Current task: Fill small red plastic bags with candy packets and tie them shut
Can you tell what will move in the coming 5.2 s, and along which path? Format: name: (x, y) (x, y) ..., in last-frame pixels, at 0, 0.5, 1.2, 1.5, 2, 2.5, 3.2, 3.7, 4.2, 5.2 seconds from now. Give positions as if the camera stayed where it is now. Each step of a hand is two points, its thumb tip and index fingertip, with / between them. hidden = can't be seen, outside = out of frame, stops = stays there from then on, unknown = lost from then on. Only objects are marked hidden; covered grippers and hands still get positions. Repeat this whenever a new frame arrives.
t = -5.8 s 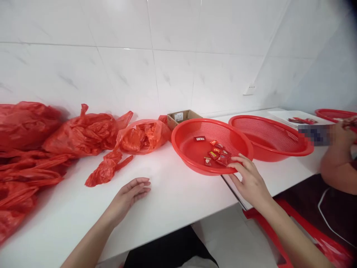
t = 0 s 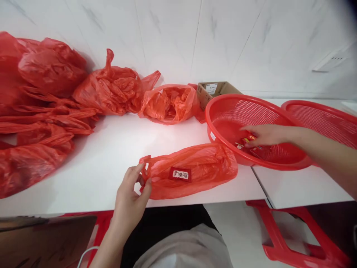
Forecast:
red and yellow candy packets with bold lettering: (253, 140) (252, 134) (193, 158) (194, 161) (190, 168) stops
red candy packet with cartoon face and gold ends: (239, 146) (239, 146) (239, 146) (239, 146) (239, 146) (237, 141) (231, 130) (177, 172) (175, 185) (175, 185)
left hand: (148, 179)/(148, 160) (147, 178)/(141, 162) (157, 177)/(151, 158) (156, 177)/(151, 157) (154, 180)/(152, 159) (156, 179)/(151, 159) (156, 177)/(149, 159) (154, 178)/(148, 161) stops

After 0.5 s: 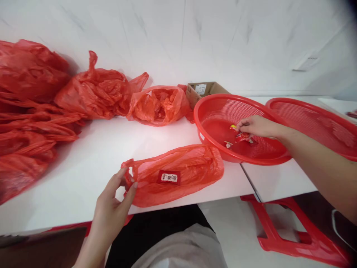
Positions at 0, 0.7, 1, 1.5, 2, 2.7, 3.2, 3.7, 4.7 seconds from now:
small red plastic bag: (176, 176) (179, 180) (179, 177) (184, 174) (184, 174) (184, 172) (178, 174) (181, 175) (183, 175)
red and yellow candy packets with bold lettering: (240, 132) (183, 159) (184, 163) (181, 170) stops
red candy packet with cartoon face and gold ends: (229, 144) (229, 144) (229, 144) (229, 144) (224, 140) (215, 130) (166, 175) (166, 188) (166, 188)
left hand: (136, 183)/(130, 167) (146, 181)/(140, 162) (146, 181)/(140, 161) (144, 185)/(141, 163) (145, 183)/(140, 163) (146, 181)/(139, 163) (144, 182)/(137, 165) stops
right hand: (239, 129)/(238, 132) (193, 157)/(188, 161) (195, 162)/(193, 166) (214, 133)/(212, 128) (237, 153)/(234, 156) (213, 135)/(211, 131) (181, 172)/(174, 164) (165, 181)/(172, 173) (219, 140)/(216, 137)

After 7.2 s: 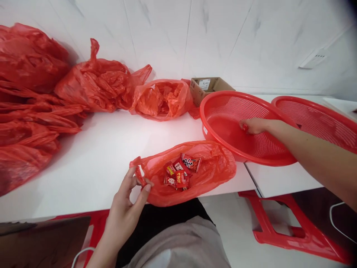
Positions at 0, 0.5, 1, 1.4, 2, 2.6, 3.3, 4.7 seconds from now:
small red plastic bag: (185, 173) (178, 178) (172, 178) (171, 185) (132, 170) hidden hidden (142, 159)
small red and orange candy packets: (244, 127) (168, 181) (168, 181) (147, 186) hidden hidden hidden hidden
left hand: (149, 187)/(135, 163) (148, 189)/(135, 163) (114, 192)/(98, 168) (96, 191)/(101, 183) unknown
right hand: (245, 129)/(242, 130) (194, 160)/(179, 151) (222, 173)/(212, 170) (228, 164)/(221, 166) (228, 74)/(215, 81) unknown

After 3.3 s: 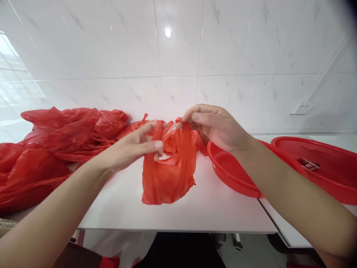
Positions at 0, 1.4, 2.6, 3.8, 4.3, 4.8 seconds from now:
small red plastic bag: (168, 173) (170, 176) (165, 178) (167, 179) (166, 180) (169, 178)
left hand: (163, 142)/(168, 132) (161, 159)/(171, 153) (155, 161)/(153, 168) (156, 172)/(159, 172) (153, 166)/(153, 174) (143, 167)/(143, 178)
right hand: (191, 115)/(183, 123) (169, 154)/(167, 160) (176, 171)/(176, 171) (178, 171)/(179, 171) (182, 156)/(180, 156) (186, 155)/(188, 155)

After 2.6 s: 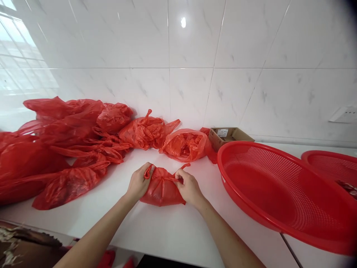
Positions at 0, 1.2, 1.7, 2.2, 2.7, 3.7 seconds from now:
small red plastic bag: (163, 188) (166, 188) (164, 192) (167, 191) (167, 196) (65, 205)
left hand: (153, 167)/(151, 176) (154, 178)/(158, 178) (151, 171)/(150, 180) (138, 174)/(137, 186) (150, 168)/(150, 167) (63, 180)/(68, 178)
right hand: (176, 182)/(177, 182) (179, 181)/(181, 181) (185, 166)/(183, 164) (190, 165)/(192, 164) (194, 165)/(193, 162) (186, 170)/(187, 168)

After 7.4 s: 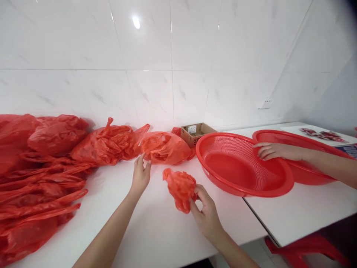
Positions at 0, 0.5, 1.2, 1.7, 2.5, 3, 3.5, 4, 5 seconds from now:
small red plastic bag: (181, 188) (180, 179) (165, 210) (166, 209) (180, 187) (159, 193) (170, 203) (187, 210) (173, 208)
red patterned candy packets: hidden hidden hidden hidden (230, 167) (230, 167) (230, 167) (233, 157) (182, 203)
left hand: (150, 159)/(148, 152) (155, 174)/(156, 177) (154, 181)/(153, 183) (160, 183)/(158, 186) (163, 198)/(164, 202) (139, 207)/(130, 182) (139, 203)/(133, 186) (155, 226)/(148, 216) (148, 220)/(140, 195)
right hand: (190, 198)/(186, 192) (195, 194)/(194, 193) (169, 200)/(168, 202) (168, 197)/(166, 201) (166, 209)/(161, 211) (189, 219)/(179, 192) (250, 205)/(241, 181) (230, 161)/(225, 152) (192, 183)/(197, 179)

